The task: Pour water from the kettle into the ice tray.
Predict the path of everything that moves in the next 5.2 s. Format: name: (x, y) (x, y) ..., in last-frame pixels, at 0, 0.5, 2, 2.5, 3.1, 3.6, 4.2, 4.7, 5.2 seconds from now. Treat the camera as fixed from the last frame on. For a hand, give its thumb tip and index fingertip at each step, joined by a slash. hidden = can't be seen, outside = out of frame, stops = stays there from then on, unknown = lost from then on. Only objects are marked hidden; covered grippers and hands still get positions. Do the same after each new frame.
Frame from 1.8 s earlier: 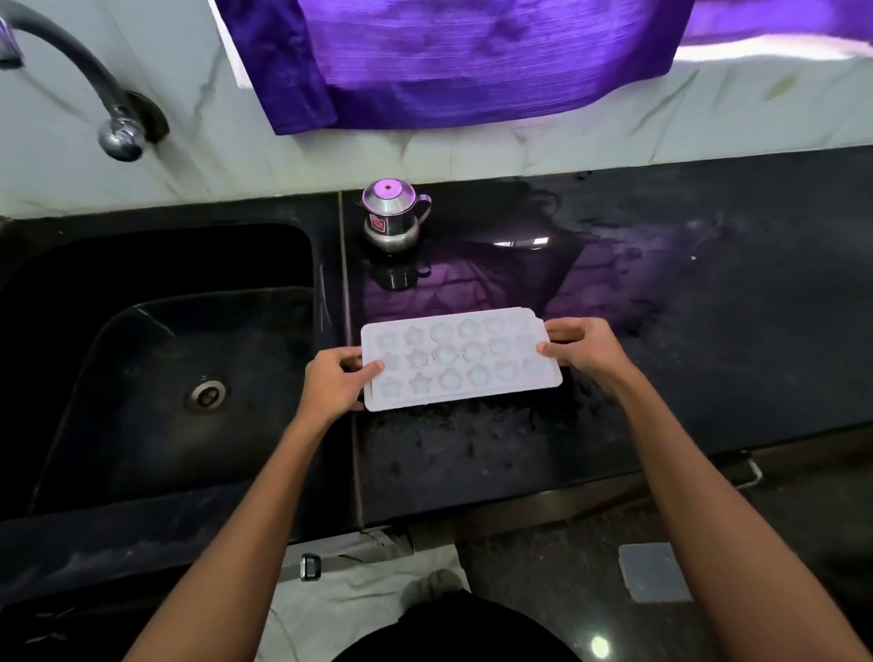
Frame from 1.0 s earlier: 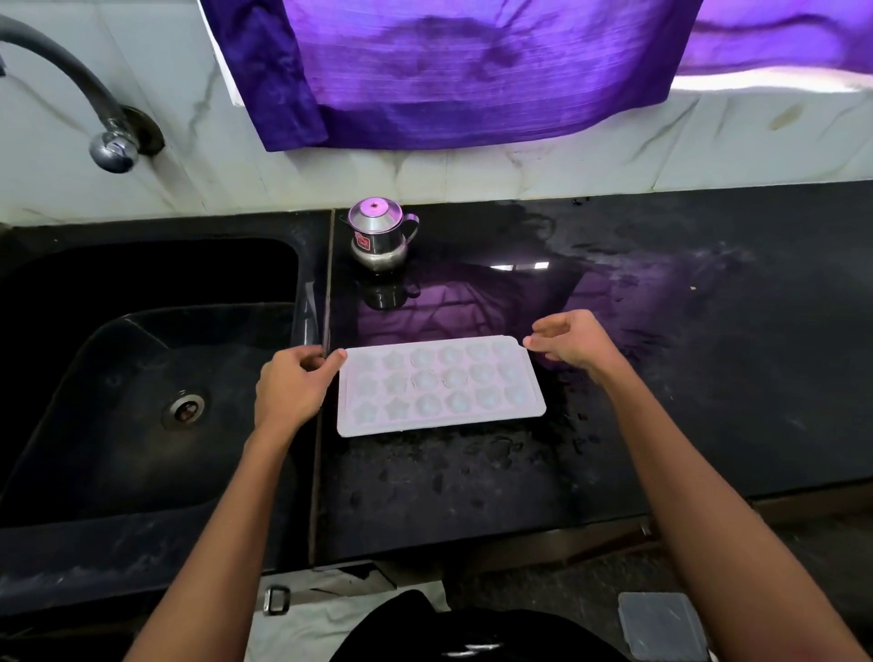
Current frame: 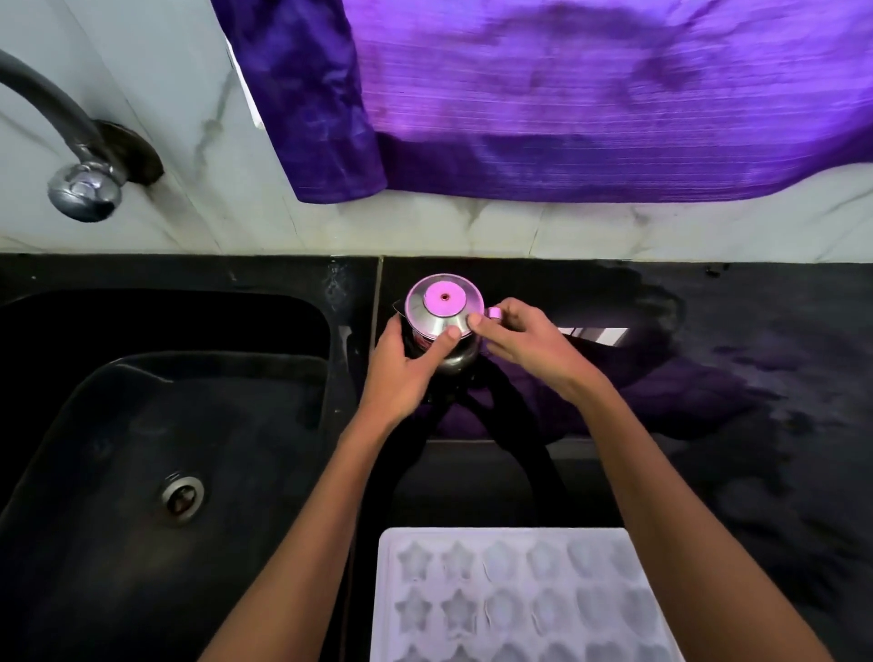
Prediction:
small steel kettle: (445, 322) (476, 346) (796, 645) (809, 645) (838, 639) outside outside outside outside
left hand: (457, 333)/(430, 317) (492, 358)/(456, 323) (775, 633)/(726, 559) (790, 645)/(740, 566) (796, 649)/(757, 563) outside/(754, 601) outside/(763, 619) outside/(756, 600) outside/(732, 642)
right hand: (464, 315)/(480, 329) (501, 351)/(518, 362) outside/(858, 626) outside/(866, 624) outside outside outside outside outside

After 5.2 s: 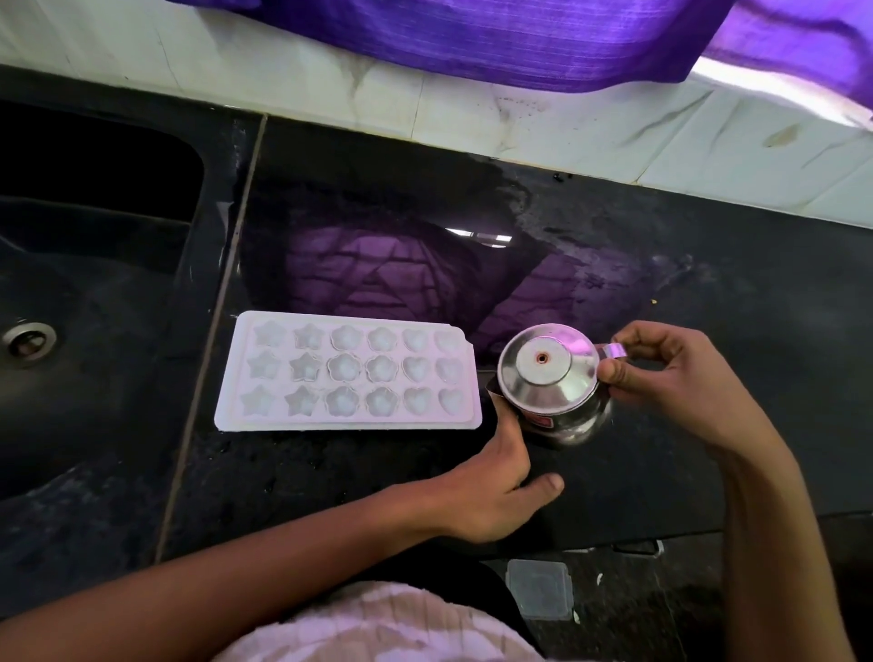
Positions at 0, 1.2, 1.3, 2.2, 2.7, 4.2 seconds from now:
small steel kettle: (554, 382) (568, 373) (572, 364) (515, 318) (517, 315) (521, 332)
left hand: (565, 478)/(504, 377) (569, 479)/(519, 371) (570, 472)/(517, 361) (528, 384)/(483, 312) (527, 372)/(488, 308) (554, 438)/(476, 334)
right hand: (608, 378)/(598, 366) (634, 376)/(615, 357) (641, 364)/(622, 350) (536, 283)/(548, 290) (538, 282)/(552, 289) (558, 315)/(564, 311)

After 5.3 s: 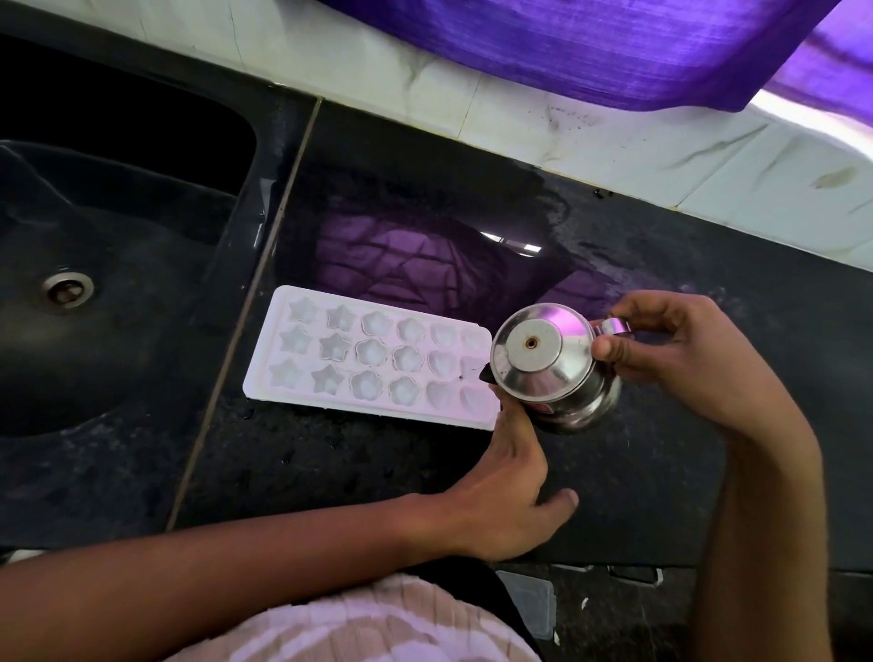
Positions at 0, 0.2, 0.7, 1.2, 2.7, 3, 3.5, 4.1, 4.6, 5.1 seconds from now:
small steel kettle: (554, 366) (559, 363) (545, 330) (514, 309) (512, 322) (515, 322) (511, 327) (510, 338) (515, 334) (499, 295)
left hand: (582, 490)/(516, 370) (581, 488)/(520, 367) (575, 441)/(491, 327) (536, 371)/(476, 303) (543, 413)/(470, 329) (545, 414)/(473, 326) (558, 431)/(482, 335) (561, 446)/(487, 344) (564, 443)/(471, 348) (527, 363)/(454, 285)
right hand: (587, 346)/(587, 340) (609, 350)/(599, 340) (587, 303)/(590, 311) (540, 269)/(547, 279) (527, 291)/(542, 291) (535, 293)/(546, 291) (540, 301)/(547, 297) (533, 313)/(542, 307) (549, 308)/(553, 303) (537, 256)/(540, 256)

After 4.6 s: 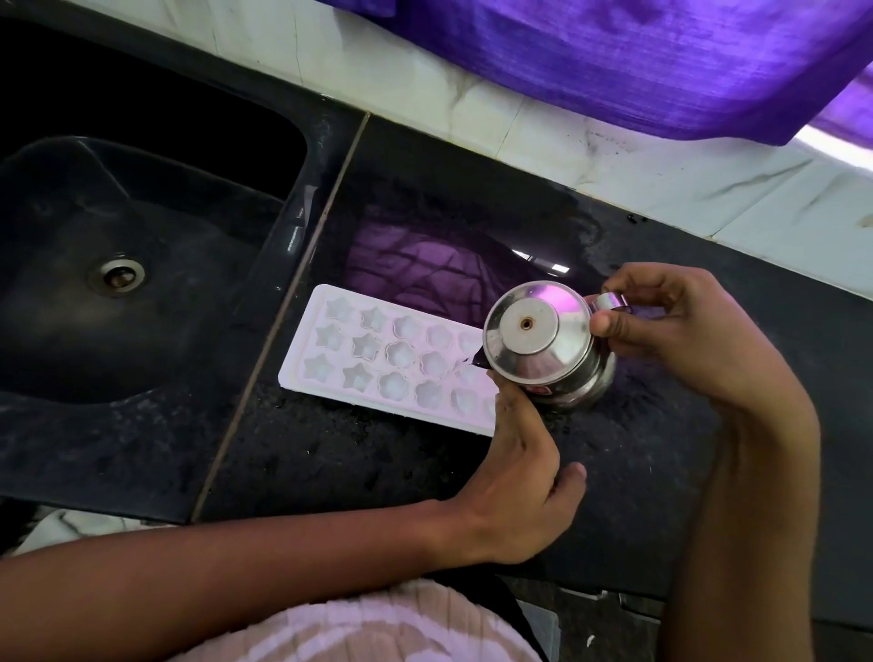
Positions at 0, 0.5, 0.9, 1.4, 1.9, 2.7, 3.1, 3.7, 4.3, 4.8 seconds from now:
small steel kettle: (547, 345) (533, 307) (511, 300) (511, 302) (512, 296) (503, 336) (510, 336) (508, 336) (493, 374) (492, 382)
left hand: (589, 459)/(503, 356) (556, 375)/(488, 294) (523, 349)/(478, 280) (523, 351)/(475, 284) (518, 346)/(465, 281) (516, 386)/(450, 322) (529, 395)/(461, 319) (523, 406)/(463, 315) (487, 412)/(480, 373) (477, 410)/(475, 379)
right hand: (585, 321)/(587, 318) (574, 271)/(577, 271) (536, 263)/(543, 254) (537, 265)/(546, 254) (545, 263)/(547, 252) (536, 301)/(537, 284) (542, 299)/(546, 286) (564, 303)/(558, 303) (534, 343)/(527, 334) (534, 347)/(526, 337)

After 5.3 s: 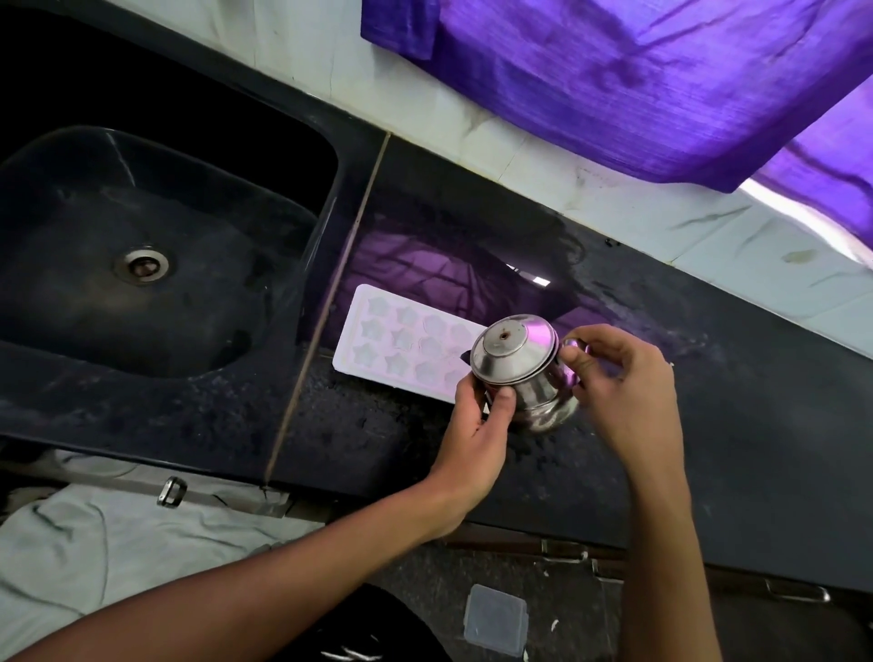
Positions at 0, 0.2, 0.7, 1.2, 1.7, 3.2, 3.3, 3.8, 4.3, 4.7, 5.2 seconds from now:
small steel kettle: (525, 371) (526, 368) (514, 331) (503, 306) (504, 303) (496, 316) (498, 315) (487, 312) (484, 320) (488, 321) (480, 296)
left hand: (509, 390)/(504, 365) (518, 387)/(506, 361) (514, 346)/(502, 335) (492, 312)/(491, 317) (492, 309)/(493, 314) (496, 330)/(493, 332) (500, 331)/(496, 325) (507, 335)/(477, 300) (498, 346)/(472, 319) (507, 346)/(480, 315) (496, 322)/(464, 286)
right hand: (561, 345)/(558, 340) (568, 346)/(566, 341) (554, 300)/(552, 299) (529, 265)/(528, 266) (526, 261)/(527, 260) (520, 276)/(511, 278) (522, 276)/(515, 277) (519, 275)/(511, 279) (511, 285)/(502, 284) (517, 286)/(507, 286) (511, 257)/(503, 257)

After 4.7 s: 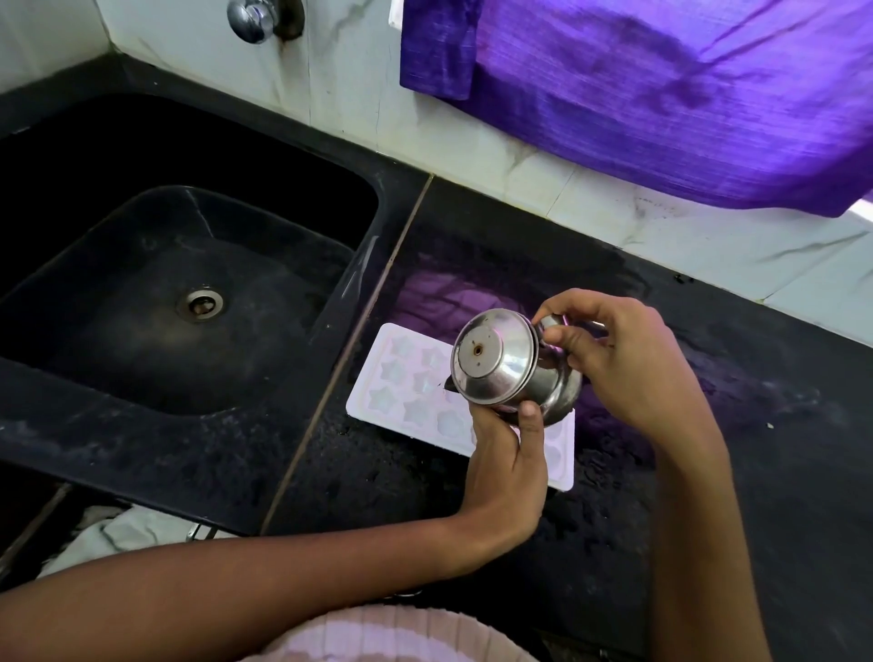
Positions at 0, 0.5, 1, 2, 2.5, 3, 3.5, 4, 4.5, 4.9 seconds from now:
small steel kettle: (514, 366) (505, 337) (489, 327) (480, 330) (478, 335) (476, 329) (457, 355) (462, 357) (465, 347) (469, 326)
left hand: (538, 397)/(508, 359) (522, 368)/(490, 326) (490, 343)/(488, 337) (492, 345)/(485, 339) (486, 356)/(484, 348) (500, 353)/(471, 332) (491, 377)/(452, 364) (487, 384)/(456, 368) (490, 374)/(441, 339) (481, 351)/(449, 309)
right hand: (548, 326)/(534, 326) (540, 293)/(529, 293) (508, 283)/(505, 279) (501, 292)/(492, 285) (492, 293)/(483, 288) (500, 290)/(487, 285) (475, 309)/(458, 310) (478, 311)/(462, 310) (497, 305)/(483, 303) (519, 299)/(500, 288)

